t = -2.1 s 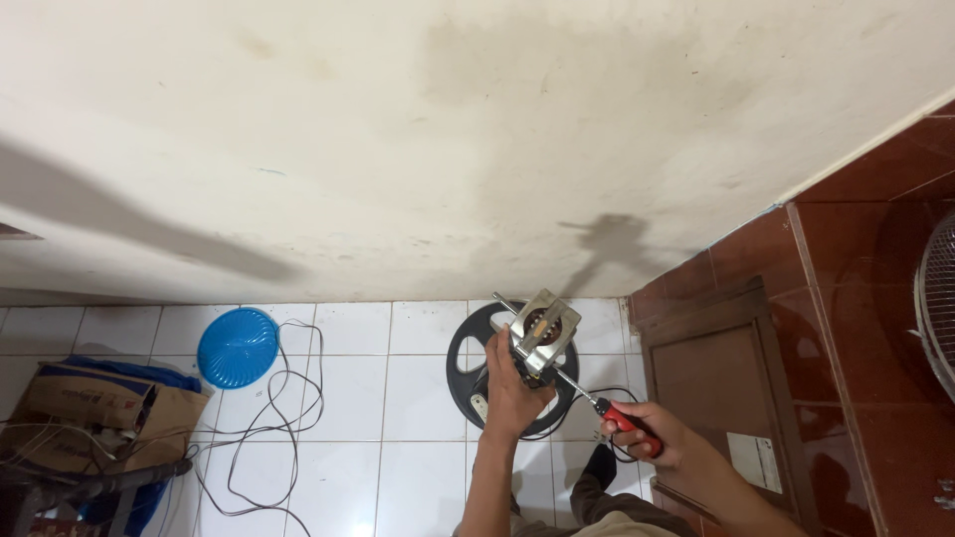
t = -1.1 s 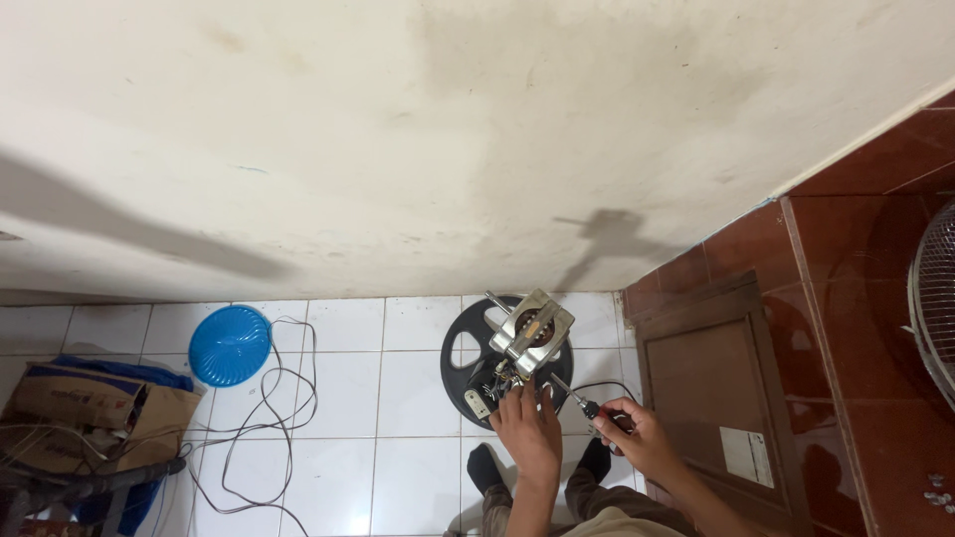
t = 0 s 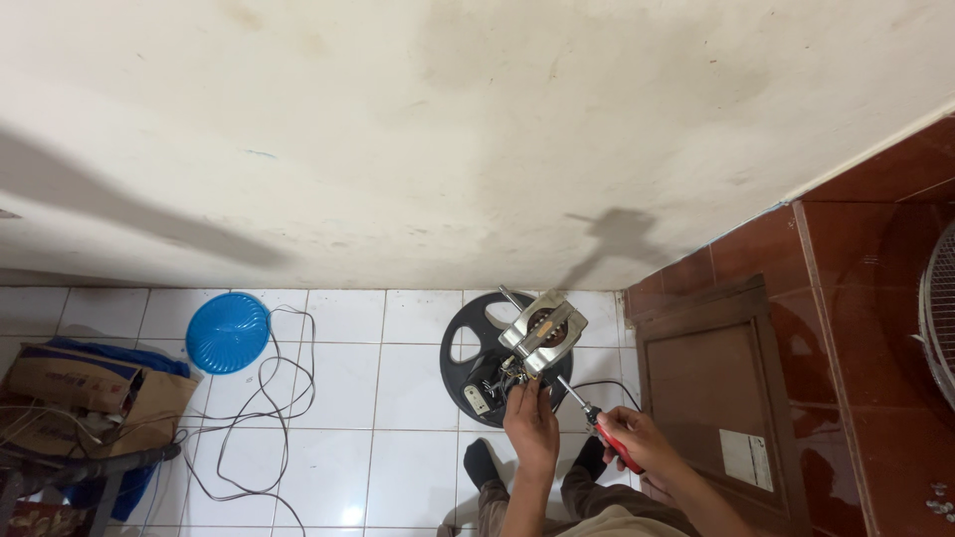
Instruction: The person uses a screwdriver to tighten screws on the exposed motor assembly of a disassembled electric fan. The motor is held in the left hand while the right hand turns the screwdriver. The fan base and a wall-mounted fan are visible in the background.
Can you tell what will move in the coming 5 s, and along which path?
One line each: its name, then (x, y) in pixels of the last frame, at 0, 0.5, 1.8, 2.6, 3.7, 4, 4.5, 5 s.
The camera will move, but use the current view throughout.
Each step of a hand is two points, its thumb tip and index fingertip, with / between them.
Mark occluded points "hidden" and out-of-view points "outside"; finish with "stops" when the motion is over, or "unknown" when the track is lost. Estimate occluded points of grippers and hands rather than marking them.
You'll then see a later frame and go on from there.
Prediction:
metal fan motor assembly: (543, 333) (542, 332) (551, 328) (545, 327) (555, 338) (554, 341) (554, 342) (559, 348)
left hand: (543, 390)/(538, 377) (544, 389)/(540, 376) (565, 353)/(524, 303) (557, 368)/(517, 308) (557, 381)/(529, 315) (556, 383)/(529, 317) (556, 386)/(529, 321) (560, 388)/(533, 324)
right hand: (601, 414)/(602, 432) (595, 422)/(599, 432) (594, 425)/(602, 411) (588, 434)/(602, 420) (589, 428)/(595, 435) (577, 441)/(598, 427) (591, 421)/(591, 428) (594, 430)/(604, 425)

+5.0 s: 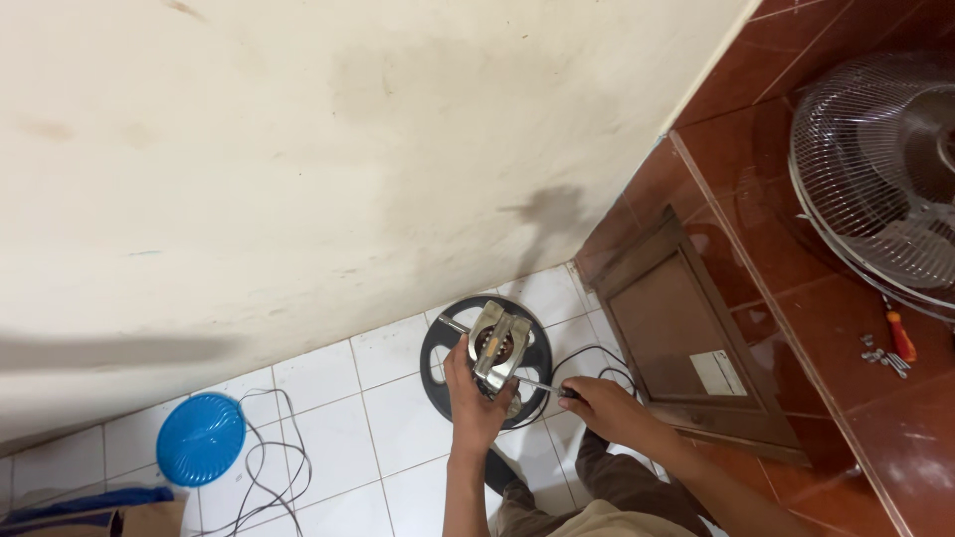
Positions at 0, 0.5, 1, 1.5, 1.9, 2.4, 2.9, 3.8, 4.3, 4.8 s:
red and black handled screwdriver: (566, 392) (573, 404) (567, 396) (563, 399) (574, 398) (579, 401) (579, 404) (551, 384) (555, 384) (557, 348)
left hand: (514, 381)/(463, 334) (513, 380)/(466, 329) (515, 387)/(477, 380) (516, 391)/(505, 388) (512, 396)/(501, 384) (512, 401)/(502, 389) (518, 402)/(506, 393) (484, 391)/(456, 365) (501, 394)/(466, 378) (508, 395)/(478, 382)
right hand: (561, 403)/(569, 394) (561, 386)/(565, 405) (561, 414)/(560, 405) (561, 417)/(558, 401) (573, 416)/(567, 401) (575, 415)/(572, 405) (577, 419)/(572, 406) (537, 379)/(538, 380) (543, 365)/(545, 362) (536, 342)/(534, 340)

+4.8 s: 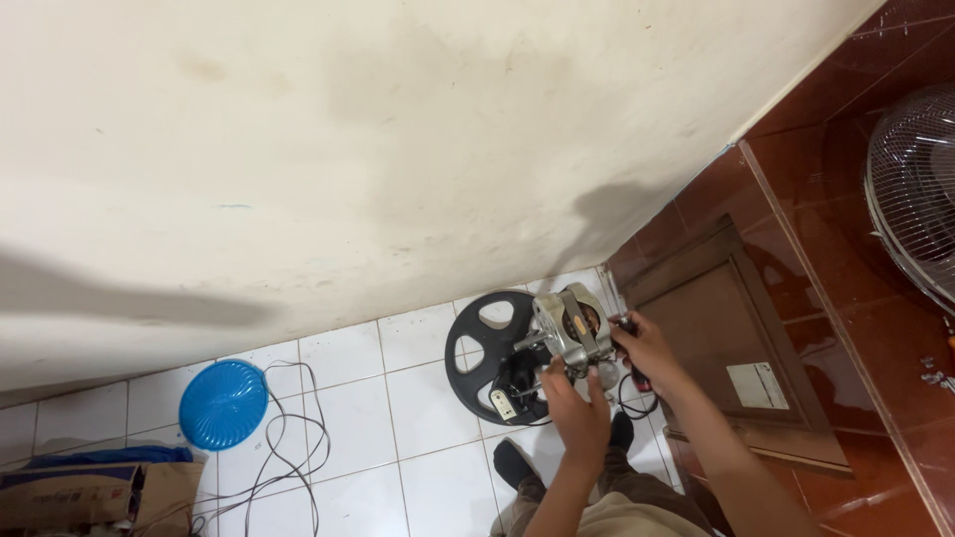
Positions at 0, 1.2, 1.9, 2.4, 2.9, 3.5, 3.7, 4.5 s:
red and black handled screwdriver: (631, 336) (621, 349) (711, 372) (766, 356) (675, 345) (652, 374) (659, 372) (748, 370)
metal fan motor assembly: (573, 327) (569, 317) (545, 315) stops
left hand: (595, 370)/(561, 355) (571, 332)/(542, 310) (724, 386)/(716, 369) (778, 351)/(764, 340) (688, 340)/(678, 339) (656, 369)/(653, 370) (666, 367)/(664, 370) (759, 361)/(756, 358)
right hand: (611, 327)/(607, 326) (594, 357)/(617, 326) (683, 377)/(690, 357) (750, 366)/(745, 343) (675, 365)/(664, 343) (655, 395)/(644, 368) (664, 396)/(654, 366) (757, 373)/(748, 338)

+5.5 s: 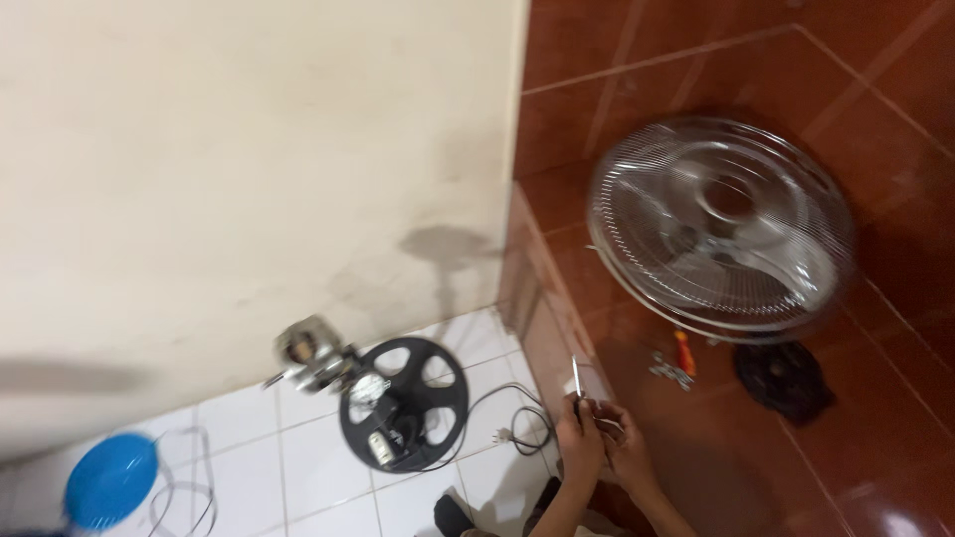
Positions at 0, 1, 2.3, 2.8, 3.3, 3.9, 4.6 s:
red and black handled screwdriver: (580, 403) (631, 385) (630, 384) (636, 388) (604, 395) (401, 420) (340, 428)
long thin metal bolt: hidden hidden (665, 375) (663, 391) (623, 397) (443, 402) (378, 385)
left hand: (585, 403)/(587, 395) (646, 380)/(634, 387) (647, 379)/(636, 388) (652, 386)/(644, 388) (623, 390)/(622, 402) (412, 402)/(420, 405) (350, 405)/(355, 407)
right hand: (598, 429)/(599, 408) (664, 372)/(669, 364) (664, 380)/(669, 380) (666, 397)/(670, 398) (625, 408)/(622, 407) (447, 410)/(447, 405) (389, 396)/(388, 386)

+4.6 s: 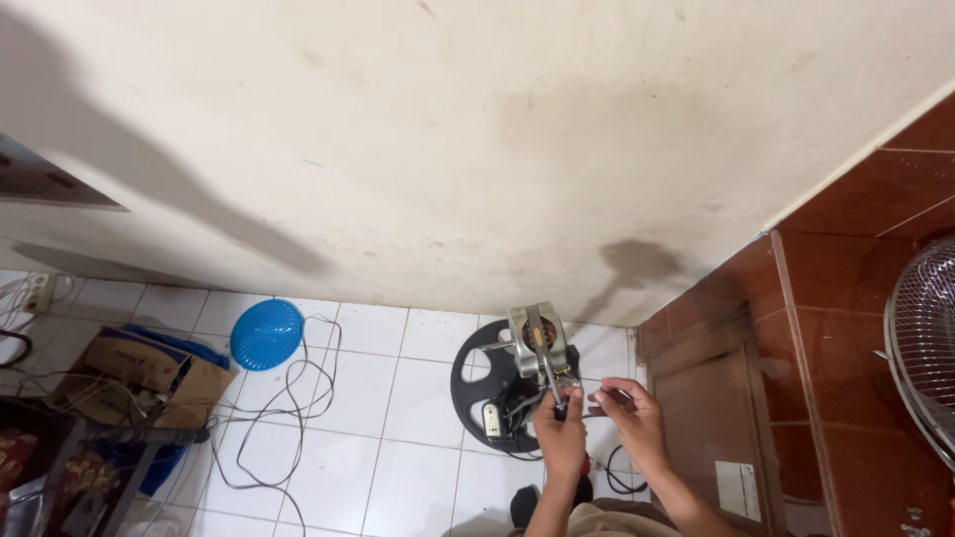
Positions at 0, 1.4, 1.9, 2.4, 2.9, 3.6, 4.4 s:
red and black handled screwdriver: (560, 406) (528, 348) (519, 339) (514, 328) (509, 316) (511, 313) (528, 310)
long thin metal bolt: (594, 380) (565, 337) (554, 332) (551, 318) (610, 317) (601, 322) (601, 319)
left hand: (578, 391)/(578, 394) (554, 338)/(556, 347) (543, 333)/(545, 330) (539, 318)/(539, 320) (528, 304)/(527, 307) (530, 302)/(528, 305) (543, 301)/(538, 304)
right hand: (603, 398)/(603, 386) (574, 347)/(572, 336) (568, 336)/(566, 330) (564, 325)/(561, 320) (598, 313)/(597, 309) (586, 317)/(589, 312) (589, 314)/(591, 310)

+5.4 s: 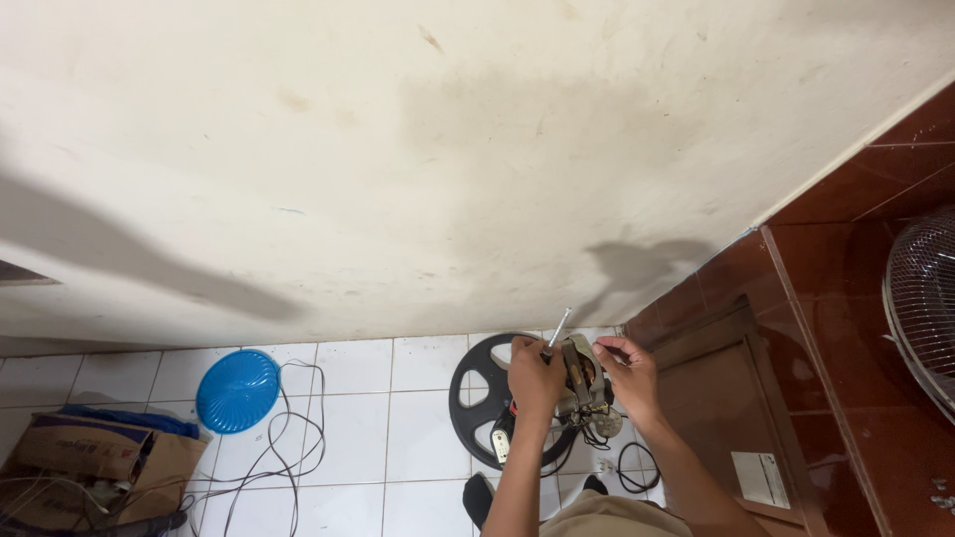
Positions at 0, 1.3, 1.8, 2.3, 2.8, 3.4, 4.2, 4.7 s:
red and black handled screwdriver: (546, 354) (519, 365) (471, 369) (564, 399) (691, 426) (684, 419) (636, 396) (628, 390)
left hand: (560, 343)/(552, 344) (542, 343)/(539, 347) (494, 354)/(497, 361) (586, 389)/(583, 390) (712, 415)/(708, 419) (700, 415)/(698, 415) (648, 388)/(650, 393) (636, 379)/(635, 381)
right hand: (596, 347)/(597, 342) (594, 299)/(585, 300) (588, 321)/(583, 316) (640, 361)/(634, 358) (696, 416)/(689, 410) (719, 412)/(717, 408) (657, 387)/(656, 389) (635, 392)/(633, 391)

